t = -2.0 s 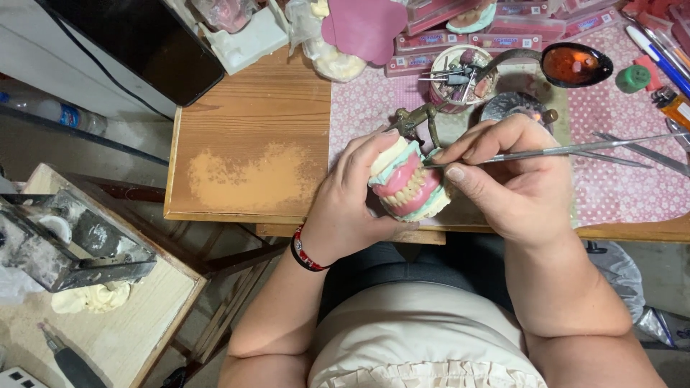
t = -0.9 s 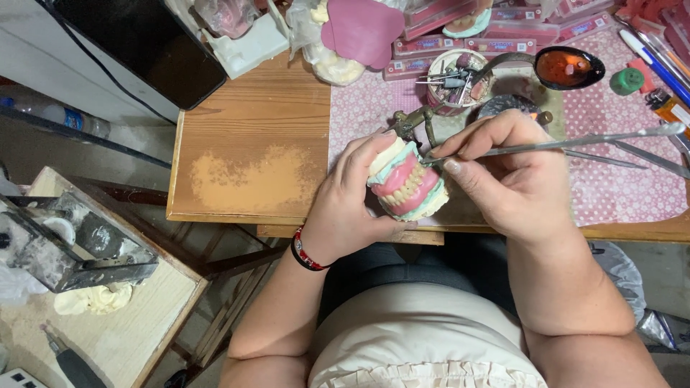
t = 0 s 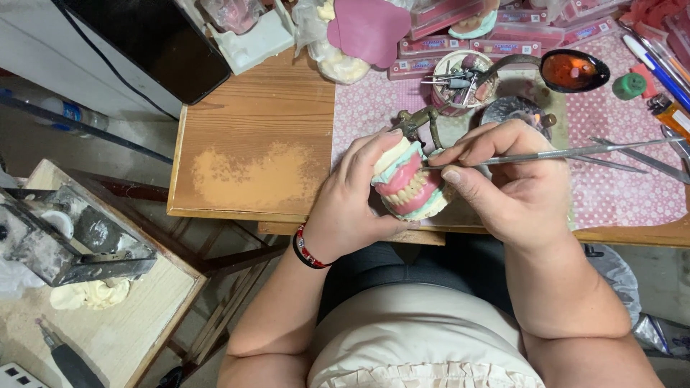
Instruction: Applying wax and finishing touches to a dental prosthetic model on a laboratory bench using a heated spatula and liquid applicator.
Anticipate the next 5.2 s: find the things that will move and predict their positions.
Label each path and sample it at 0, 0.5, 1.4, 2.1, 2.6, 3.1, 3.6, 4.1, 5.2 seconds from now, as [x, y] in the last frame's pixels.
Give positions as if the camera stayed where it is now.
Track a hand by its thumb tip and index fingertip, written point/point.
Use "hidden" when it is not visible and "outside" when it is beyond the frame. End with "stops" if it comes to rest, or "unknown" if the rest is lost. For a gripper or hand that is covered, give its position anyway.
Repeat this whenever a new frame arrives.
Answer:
denture model on articulator: [409, 181] [409, 182] [407, 180] [406, 181] [406, 181] [411, 178] [416, 180] [436, 179] [437, 172]
long metal wax spatula: [555, 154] [554, 145] [558, 158] [557, 161] [556, 159] [587, 140] outside outside [665, 226]
left hand: [423, 224]/[394, 136] [424, 223]/[394, 137] [423, 223]/[395, 136] [422, 224]/[395, 135] [422, 223]/[395, 135] [413, 223]/[395, 136] [424, 224]/[406, 138] [442, 218]/[433, 140] [454, 215]/[422, 137]
right hand: [449, 169]/[472, 162] [454, 170]/[475, 160] [453, 174]/[478, 168] [447, 177]/[468, 169] [449, 173]/[470, 166] [496, 155]/[528, 146] [619, 47]/[651, 34] [644, 50]/[670, 39] [622, 184]/[633, 181]

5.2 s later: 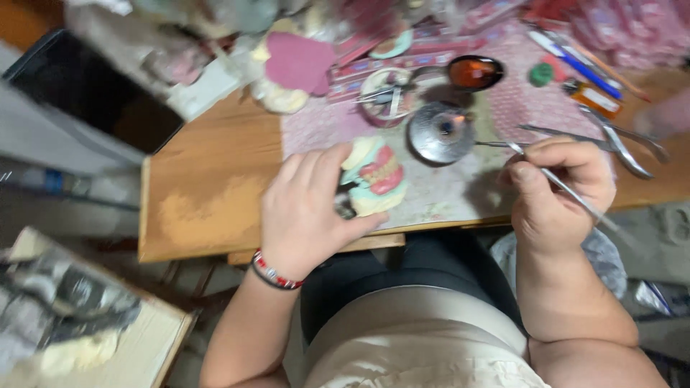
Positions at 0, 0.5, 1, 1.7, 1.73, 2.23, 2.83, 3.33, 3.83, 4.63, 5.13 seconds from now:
denture model on articulator: [370, 179] [385, 178] [380, 179] [376, 183] [376, 182] [378, 185] [380, 190] [392, 187] [383, 180] [368, 176] [365, 178]
long metal wax spatula: [571, 194] outside [571, 235] [483, 249] [485, 249] [501, 246] [519, 232] outside [636, 171] [482, 198] [478, 200]
pinkish plastic alcohol torch bottle: [668, 114] outside [542, 175] [431, 225] [432, 224] [448, 217] [464, 202] outside [669, 124] hidden hidden
left hand: [392, 215]/[350, 151] [395, 219]/[361, 148] [366, 203]/[354, 156] [367, 206]/[352, 159] [365, 205]/[351, 159] [369, 207]/[344, 156] [378, 215]/[347, 163] [392, 212]/[363, 164] [385, 209]/[357, 163] [379, 201]/[343, 163] [374, 207]/[342, 163]
right hand: [529, 163]/[541, 159] [664, 124]/outside [523, 201]/[582, 190] [431, 248]/[478, 239] [432, 247]/[480, 238] [447, 240]/[493, 233] [465, 227]/[513, 218] [689, 119]/outside outside/[657, 163] [427, 191]/[448, 187] [423, 193]/[443, 187]

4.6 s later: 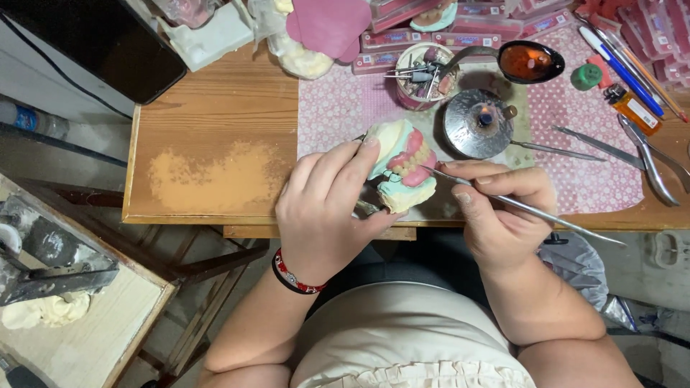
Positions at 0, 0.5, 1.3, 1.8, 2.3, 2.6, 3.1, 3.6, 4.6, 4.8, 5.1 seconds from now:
long metal wax spatula: [523, 206] [519, 208] [525, 189] [517, 191] [519, 191] [503, 223] [513, 205] [515, 215] [498, 238] [499, 235] [499, 232]
left hand: [408, 194]/[373, 146] [404, 201]/[372, 146] [403, 199]/[369, 148] [399, 202]/[367, 148] [402, 203]/[367, 148] [401, 207]/[368, 147] [403, 208]/[367, 147] [405, 211]/[370, 148] [404, 207]/[372, 149] [403, 205]/[371, 149] [400, 200]/[369, 149]
right hand: [460, 190]/[485, 189] [455, 191]/[479, 188] [469, 178]/[490, 176] [461, 180]/[481, 178] [461, 182]/[483, 181] [444, 193]/[469, 196] [458, 185]/[480, 187] [452, 195]/[476, 194] [437, 202]/[462, 210] stops

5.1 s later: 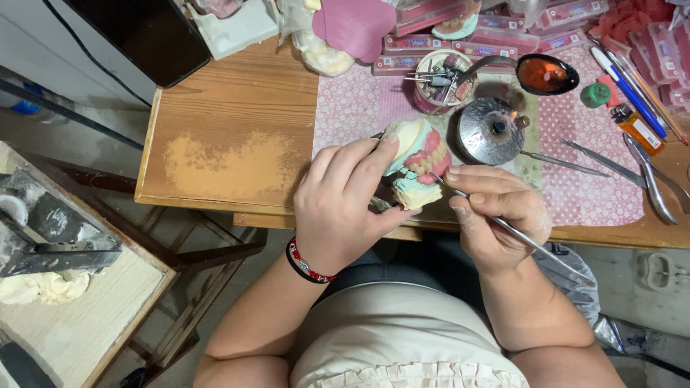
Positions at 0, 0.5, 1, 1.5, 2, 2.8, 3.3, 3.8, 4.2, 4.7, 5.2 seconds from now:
long metal wax spatula: [512, 230] [510, 226] [526, 215] [513, 225] [517, 224] [508, 229] [553, 195] outside outside outside outside
left hand: [419, 193]/[393, 141] [419, 204]/[391, 140] [421, 199]/[392, 139] [421, 200]/[392, 141] [421, 196]/[393, 142] [411, 193]/[392, 141] [417, 194]/[390, 143] [416, 203]/[389, 135] [412, 204]/[386, 136] [411, 207]/[386, 134] [395, 206]/[377, 132]
right hand: [454, 199]/[479, 205] [455, 196]/[480, 202] [465, 193]/[490, 194] [454, 195]/[478, 201] [457, 197]/[483, 202] [447, 200]/[474, 204] [518, 186]/[532, 178] [621, 54]/[659, 38] [631, 50]/[665, 38] [648, 41]/[684, 50] outside

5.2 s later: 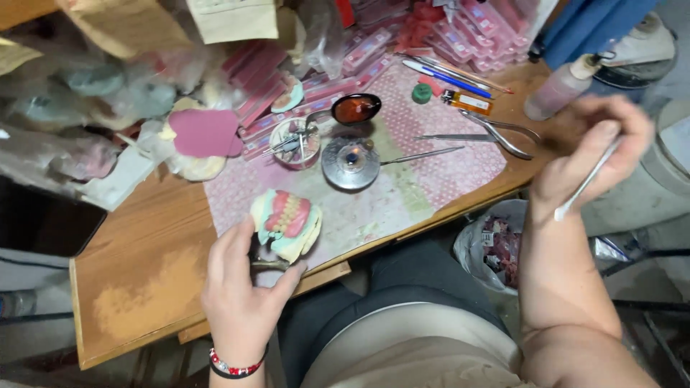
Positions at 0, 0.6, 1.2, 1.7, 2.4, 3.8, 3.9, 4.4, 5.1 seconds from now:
denture model on articulator: [286, 224] [278, 228] [269, 231] [267, 232] [270, 238] [268, 240] [268, 236] [260, 236] [288, 238]
long metal wax spatula: [589, 176] [487, 216] [390, 255] [382, 266] [402, 253] [400, 233] [395, 237] [384, 236] [415, 230]
pinkish plastic alcohol torch bottle: [561, 88] [533, 110] [354, 237] [345, 249] [355, 242] [352, 214] [347, 217] [339, 221] [360, 217]
left hand: [299, 265]/[246, 220] [266, 262]/[242, 233] [245, 270]/[243, 236] [245, 268]/[239, 235] [253, 267]/[225, 238] [255, 274]/[226, 240] [252, 275]/[229, 233] [238, 276]/[234, 220] [260, 279]/[254, 223]
right hand: [599, 120]/[604, 99] [518, 118]/[510, 112] [350, 271]/[386, 244] [343, 283]/[378, 258] [359, 270]/[392, 242] [359, 245]/[390, 220] [354, 247]/[387, 224] [343, 248]/[377, 230] [372, 240]/[406, 215]

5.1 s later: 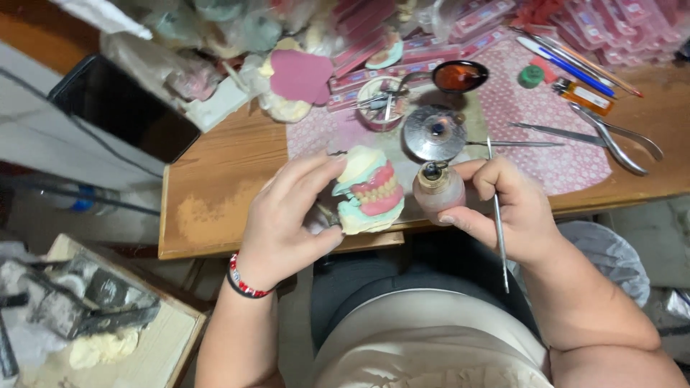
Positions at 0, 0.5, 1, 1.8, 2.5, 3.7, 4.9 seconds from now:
denture model on articulator: [367, 190] [380, 186] [375, 179] [365, 174] stops
long metal wax spatula: [498, 216] outside [621, 163] [453, 204] [450, 207] [458, 181] [458, 186]
pinkish plastic alcohol torch bottle: [439, 190] outside [649, 116] [649, 116] hidden hidden hidden
left hand: [330, 222]/[341, 167] [354, 218]/[355, 166] [357, 219]/[352, 166] [368, 219]/[343, 164] stops
right hand: [447, 215]/[492, 199] [675, 109]/outside outside/[680, 114] [394, 191]/[413, 189] [389, 190]/[408, 190] [395, 174]/[418, 173] [396, 177]/[416, 175]

